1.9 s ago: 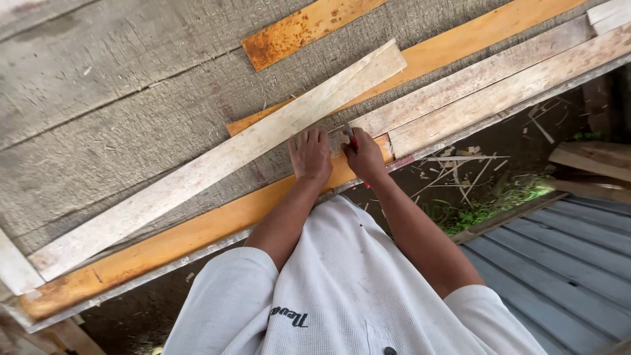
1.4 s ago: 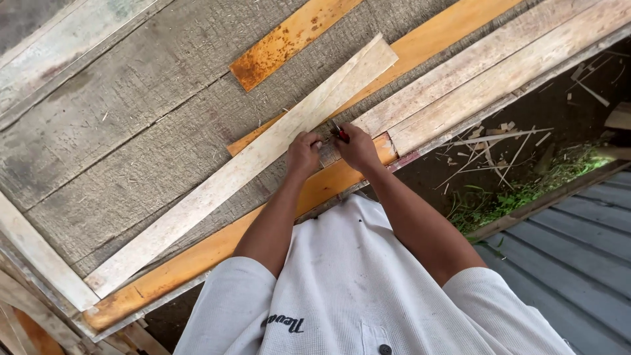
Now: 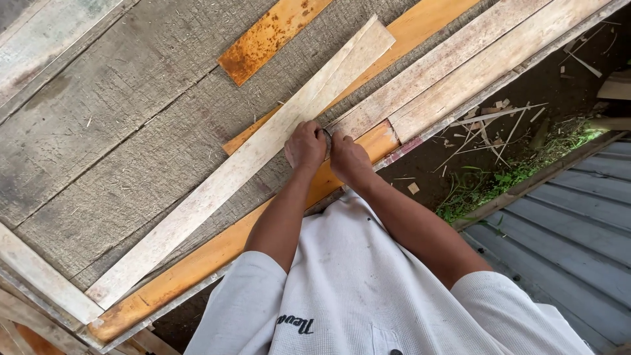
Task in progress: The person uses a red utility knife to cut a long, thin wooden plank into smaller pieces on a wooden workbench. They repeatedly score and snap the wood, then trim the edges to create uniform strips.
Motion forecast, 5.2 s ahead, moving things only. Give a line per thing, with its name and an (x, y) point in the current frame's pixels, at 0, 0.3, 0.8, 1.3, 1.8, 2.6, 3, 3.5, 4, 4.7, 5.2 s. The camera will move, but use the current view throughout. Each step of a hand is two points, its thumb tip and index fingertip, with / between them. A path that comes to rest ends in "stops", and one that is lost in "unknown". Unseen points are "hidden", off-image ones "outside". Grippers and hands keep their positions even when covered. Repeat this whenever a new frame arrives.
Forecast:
red utility knife: (328, 138) (328, 139) (339, 147) (338, 135) (338, 134) (339, 129) (341, 132) (350, 154) (338, 162) (433, 173) (461, 157)
small pale wood offcut: hidden hidden (324, 143) (327, 145) (326, 142) (318, 141) (314, 141) (309, 140) (317, 138) (447, 145) hidden
left hand: (320, 132)/(320, 131) (319, 132)/(319, 130) (325, 148)/(310, 142) (321, 146)/(315, 145) (329, 146)/(316, 143) (330, 144)/(323, 141) (312, 140)/(308, 140) (309, 137)/(304, 133) (311, 133)/(311, 135) (390, 155)/(388, 156) (426, 154)/(421, 152)
right hand: (336, 153)/(336, 147) (336, 155)/(335, 148) (337, 148)/(345, 145) (334, 144)/(345, 141) (334, 140)/(344, 140) (336, 141)/(345, 139) (335, 138)/(344, 139) (338, 148)/(345, 144) (318, 144)/(322, 135) (445, 151)/(449, 151) (477, 135)/(481, 141)

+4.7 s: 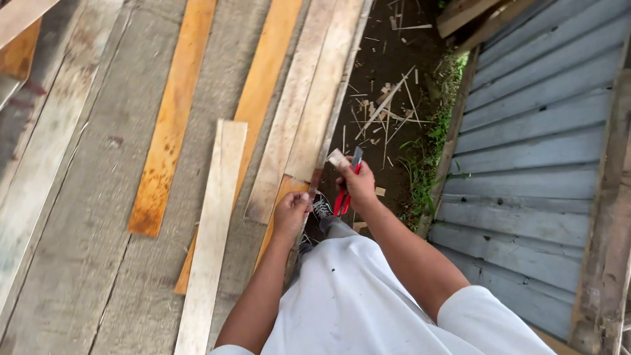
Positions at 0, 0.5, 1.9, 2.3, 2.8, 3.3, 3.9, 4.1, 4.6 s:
red utility knife: (347, 183) (364, 155) (241, 207) (264, 206) (266, 211) (264, 199) (266, 199) (263, 205) (256, 202)
long pale plank with split end: (209, 256) (209, 256) (221, 304) (242, 280) (242, 291) (234, 300) (219, 294) (219, 298) (222, 299)
left hand: (306, 196)/(307, 197) (328, 176)/(326, 177) (236, 262)/(220, 239) (254, 257)/(240, 240) (256, 263)/(244, 243) (252, 265)/(237, 247) (238, 259)/(215, 243) (239, 258)/(217, 243) (241, 259)/(224, 243)
right hand: (340, 164)/(345, 160) (360, 133)/(368, 134) (253, 210)/(221, 207) (272, 213)/(246, 206) (277, 218)/(246, 214) (275, 207)/(245, 199) (266, 204)/(249, 198) (263, 206)/(247, 201) (257, 203)/(251, 201)

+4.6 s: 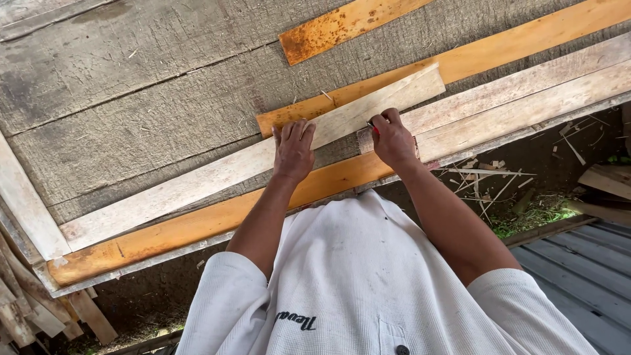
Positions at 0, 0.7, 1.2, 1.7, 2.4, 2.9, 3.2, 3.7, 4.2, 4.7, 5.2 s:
red utility knife: (375, 130) (375, 132) (374, 136) (373, 132) (372, 128) (369, 138) (374, 137) (377, 149) (377, 148) (376, 145) (359, 138)
long pale plank with split end: (258, 159) (256, 175) (260, 172) (266, 171) stops
pinkish pale wooden plank: (498, 91) (502, 90) (499, 92) (496, 94) (498, 91) (492, 94) (488, 95) (478, 99) (479, 97) (473, 99) (473, 99)
left hand: (309, 151)/(313, 127) (312, 166)/(320, 143) (331, 158)/(331, 134) (349, 158)/(352, 132) (349, 160)/(355, 130) (350, 156)/(351, 130) stops
right hand: (375, 132)/(372, 125) (374, 132)/(373, 125) (375, 138)/(370, 121) (370, 134)/(369, 120) (370, 127)/(372, 122) (366, 138)/(365, 125) (369, 136)/(371, 120) (372, 152)/(379, 133) (372, 151)/(377, 133) (367, 148)/(374, 144) (357, 142)/(364, 147)

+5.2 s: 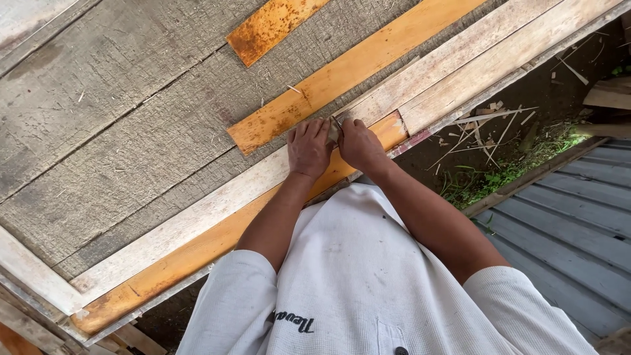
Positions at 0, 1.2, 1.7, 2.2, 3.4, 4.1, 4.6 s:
red utility knife: (338, 127) (340, 132) (346, 138) (351, 144) (348, 130) (342, 116) (327, 99)
long pale plank with split end: (251, 181) (253, 182) (253, 182) (253, 183) (244, 173) (238, 167) (236, 168)
pinkish pale wooden plank: (454, 54) (454, 54) (454, 54) (454, 54) (479, 29) (485, 30) (485, 30)
long smooth orange plank: (385, 46) (385, 46) (385, 46) (385, 46) (385, 46) (379, 12) (375, 16)
left hand: (333, 143)/(327, 121) (328, 147)/(329, 121) (332, 147)/(329, 121) (329, 146)/(329, 121) (320, 136)/(321, 114) (312, 126)/(306, 91) (309, 116)/(307, 89)
right hand: (337, 132)/(345, 134) (347, 149)/(349, 144) (351, 156)/(353, 152) (353, 160)/(357, 157) (345, 132)/(348, 127) (334, 116)/(344, 117) (327, 105)/(333, 106)

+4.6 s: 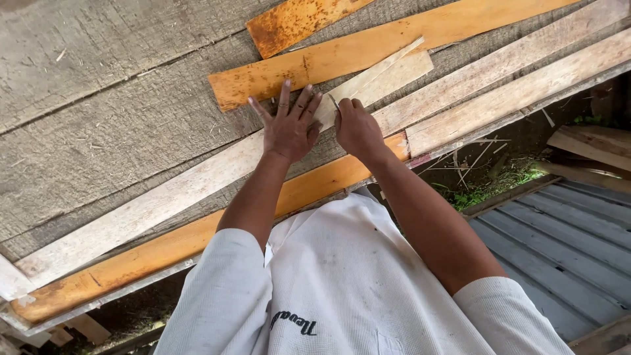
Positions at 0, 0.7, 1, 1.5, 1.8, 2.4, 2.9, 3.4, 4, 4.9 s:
red utility knife: (337, 107) (335, 102) (357, 104) (363, 92) (364, 96) (400, 83) (403, 66) (418, 50) (330, 98) (328, 93)
long pale plank with split end: (232, 164) (228, 166) (228, 166) (230, 160) (231, 160) (230, 155) (238, 149) (249, 149) (238, 155) (226, 158)
long smooth orange plank: (404, 35) (410, 32) (410, 32) (410, 32) (410, 32) (430, 22) (435, 11) outside outside outside
left hand: (317, 122)/(320, 93) (316, 114)/(318, 93) (320, 115)/(325, 96) (319, 109)/(321, 88) (313, 104)/(321, 88) (314, 103)/(323, 84) (315, 104)/(324, 82) (315, 110)/(323, 87) stops
right hand: (337, 113)/(342, 116) (336, 109)/(341, 112) (355, 108)/(356, 100) (364, 104)/(361, 81) (365, 108)/(363, 86) (410, 51)/(407, 56) (412, 41)/(413, 45) (421, 19)/(421, 18) (335, 106)/(337, 105) (332, 107)/(335, 107)

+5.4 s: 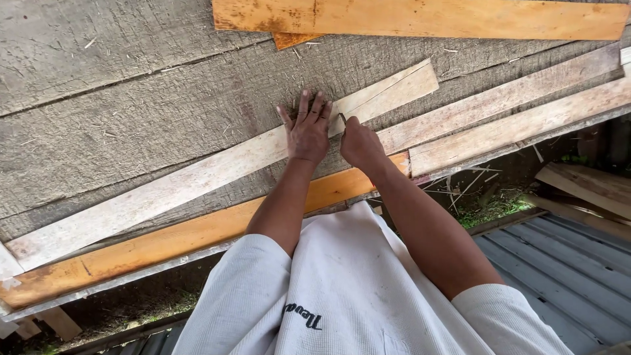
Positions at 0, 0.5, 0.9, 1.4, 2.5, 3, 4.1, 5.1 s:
red utility knife: (344, 120) (348, 132) (352, 142) (343, 118) (346, 128) (350, 141) (343, 117) (343, 121)
left hand: (327, 122)/(331, 102) (330, 122)/(330, 102) (329, 122)/(330, 102) (335, 132)/(331, 102) stops
right hand: (346, 134)/(349, 134) (352, 145)/(354, 144) (351, 155)/(355, 154) (343, 123)/(347, 124) (349, 140)/(352, 142) (351, 155)/(356, 154) (342, 121)/(347, 123) (344, 132)/(348, 133)

